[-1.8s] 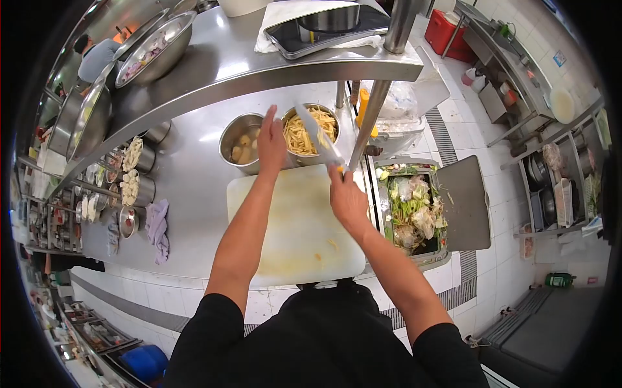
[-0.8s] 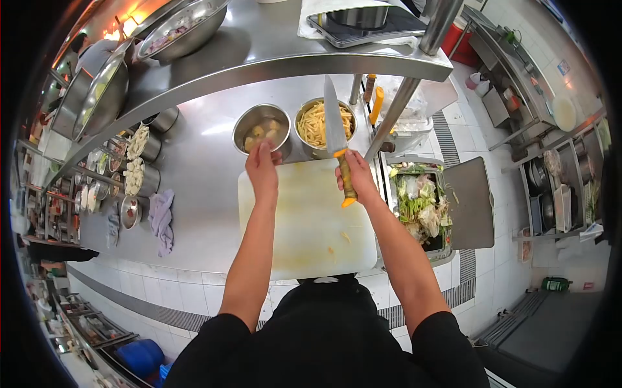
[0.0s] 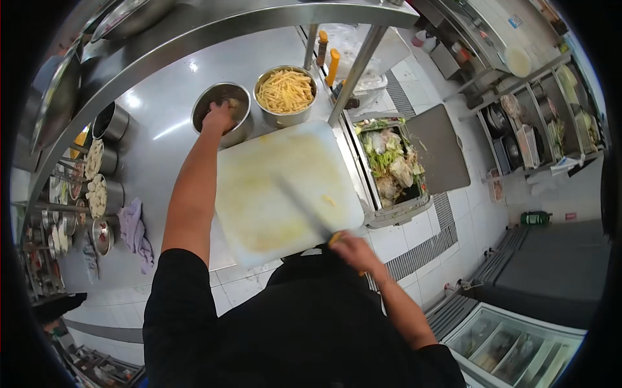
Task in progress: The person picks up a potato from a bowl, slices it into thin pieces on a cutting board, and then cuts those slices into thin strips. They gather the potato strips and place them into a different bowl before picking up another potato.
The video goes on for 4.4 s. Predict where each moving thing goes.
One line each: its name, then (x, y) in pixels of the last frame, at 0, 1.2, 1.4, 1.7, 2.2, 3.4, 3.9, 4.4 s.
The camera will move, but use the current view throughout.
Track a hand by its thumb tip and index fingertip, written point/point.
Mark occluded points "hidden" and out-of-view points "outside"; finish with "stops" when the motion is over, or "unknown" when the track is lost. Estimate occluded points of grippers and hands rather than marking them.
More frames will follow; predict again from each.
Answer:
long knife with yellow handle: (323, 228) (400, 179) (397, 187) (385, 202) (352, 209) (326, 212) (363, 225) (330, 214)
peeled potato: (230, 105) (235, 112) (235, 109) (231, 94) (321, 212) (322, 214) (322, 212) hidden
left hand: (230, 118)/(224, 101) (234, 108)/(229, 108) (231, 106)/(227, 107) (230, 94)/(223, 90) (313, 217)/(315, 204) (317, 217)/(314, 211) (316, 216)/(314, 210) unknown
right hand: (334, 242)/(336, 235) (410, 195)/(410, 188) (406, 201)/(406, 196) (394, 218)/(395, 210) (369, 230)/(373, 218) (352, 226)/(356, 219) (387, 239)/(391, 230) (355, 228)/(360, 220)

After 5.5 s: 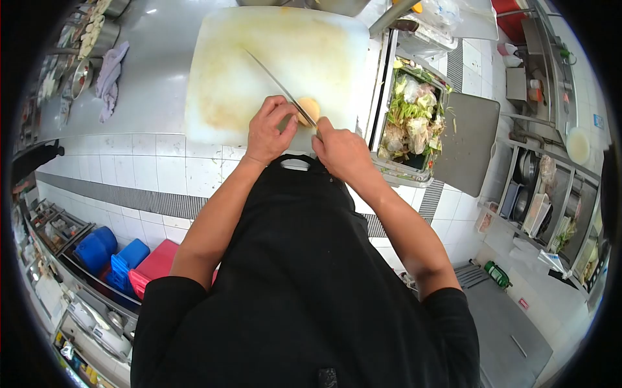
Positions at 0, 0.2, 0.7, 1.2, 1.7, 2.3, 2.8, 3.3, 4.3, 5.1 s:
long knife with yellow handle: (296, 106) (328, 145) (314, 129) (301, 113) (301, 112) (300, 113) (315, 135) (348, 123) (326, 125) (300, 96)
left hand: (295, 115)/(294, 108) (295, 115)/(293, 108) (295, 115)/(293, 108) (293, 114)/(292, 108) (293, 112)/(292, 107) (292, 112)/(292, 107) (292, 114)/(291, 108) (301, 117)/(303, 101) (300, 116)/(306, 107) (300, 119)/(306, 111)
right hand: (317, 137)/(327, 131) (347, 179)/(357, 172) (334, 163)/(346, 157) (318, 145)/(330, 138) (317, 139)/(327, 135) (316, 140)/(327, 136) (332, 169)/(344, 164) (354, 153)/(364, 147) (344, 160)/(349, 142) (322, 131)/(333, 122)

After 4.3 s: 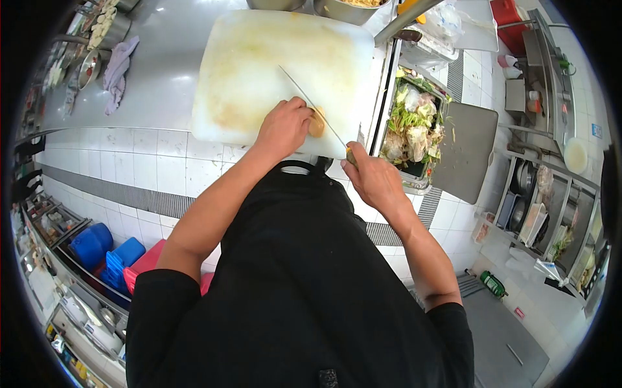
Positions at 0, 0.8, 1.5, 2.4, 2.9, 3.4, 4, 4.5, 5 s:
long knife with yellow handle: (330, 128) (307, 99) (307, 102) (321, 123) (304, 101) (316, 107) (320, 128) (303, 106) (308, 103)
left hand: (306, 119)/(312, 110) (306, 121)/(311, 115) (305, 118)/(308, 112) (303, 119)/(305, 113) (303, 122)/(305, 115) (299, 119)/(299, 111) stops
right hand: (347, 162)/(353, 146) (327, 134)/(337, 126) (325, 135)/(335, 128) (337, 161)/(348, 154) (324, 137)/(334, 129) (329, 136)/(339, 128) (333, 161)/(345, 152) (320, 139)/(331, 131) (322, 133)/(334, 126)

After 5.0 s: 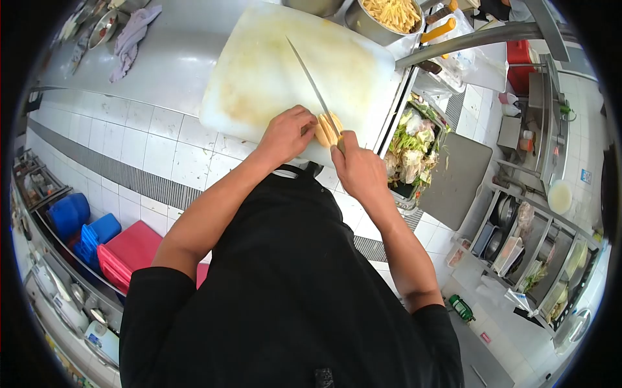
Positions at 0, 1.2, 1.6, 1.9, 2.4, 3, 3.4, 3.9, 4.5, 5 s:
long knife with yellow handle: (328, 113) (320, 113) (322, 134) (328, 144) (312, 114) (310, 114) (311, 113) (314, 129) (307, 120) (306, 117)
left hand: (313, 127)/(313, 121) (312, 127)/(312, 122) (311, 128)/(310, 124) (309, 128)/(308, 123) (310, 129)/(310, 124) (308, 131)/(310, 126) (309, 130)/(310, 124) (306, 131)/(309, 126) (303, 131)/(305, 127) (300, 129)/(301, 126)
right hand: (335, 145)/(347, 141) (328, 143)/(339, 138) (333, 170)/(344, 163) (337, 178)/(349, 173) (323, 149)/(334, 146) (322, 146)/(333, 143) (322, 147)/(336, 141) (322, 161)/(334, 158) (313, 153)/(325, 148) (310, 147)/(324, 140)

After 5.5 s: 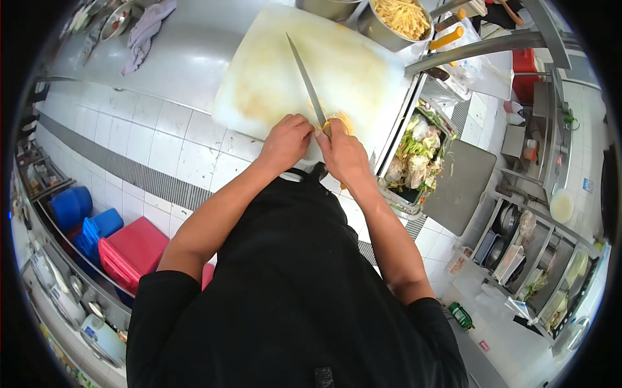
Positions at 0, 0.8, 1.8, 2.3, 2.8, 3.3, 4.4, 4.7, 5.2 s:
long knife with yellow handle: (318, 109) (370, 170) (364, 178) (330, 162) (420, 49) (436, 54) (401, 145) (326, 152) (399, 175)
peeled potato: (339, 122) hidden (330, 123) (336, 119) (414, 19) (399, 14) stops
left hand: (306, 133)/(310, 128) (353, 140)/(355, 115) (339, 135)/(337, 96) (353, 117)/(347, 99) outside (429, 47)/(439, 36) outside outside outside
right hand: (319, 132)/(332, 127) (377, 204)/(392, 194) (364, 203)/(361, 196) (330, 178)/(328, 171) (416, 63)/(421, 61) (446, 59)/(430, 63) (394, 174)/(401, 167) (342, 175)/(343, 165) (388, 181)/(393, 179)

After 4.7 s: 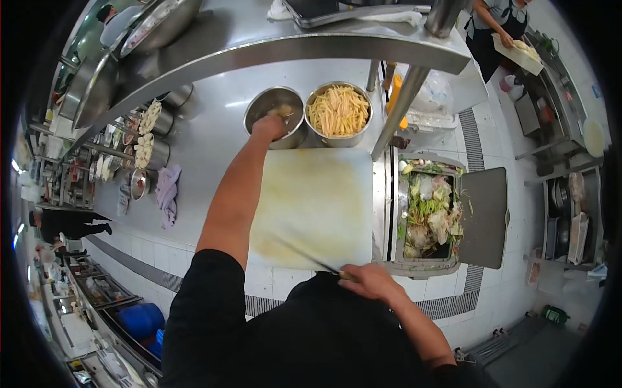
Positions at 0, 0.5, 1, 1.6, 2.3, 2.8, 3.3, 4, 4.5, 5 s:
long knife with yellow handle: (326, 266) (403, 253) (369, 258) (368, 264) (383, 268) (365, 249) (360, 257) (362, 259) (364, 280) (332, 240)
peeled potato: (275, 115) (269, 100) (323, 232) (297, 190) (286, 117) (319, 221) (322, 233) (330, 246) stops
left hand: (279, 128)/(274, 123) (272, 113)/(274, 103) (327, 238)/(322, 220) (303, 195)/(296, 176) (283, 118)/(282, 120) (317, 228)/(319, 204) (321, 240)/(316, 223) (329, 248)/(328, 237) stops
right hand: (342, 280)/(345, 269) (393, 264)/(402, 258) (376, 280)/(382, 271) (371, 285)/(378, 275) (383, 287)/(392, 278) (369, 270)/(376, 261) (369, 282)/(374, 266) (370, 282)/(377, 270) (379, 305)/(385, 295) (345, 262)/(354, 256)

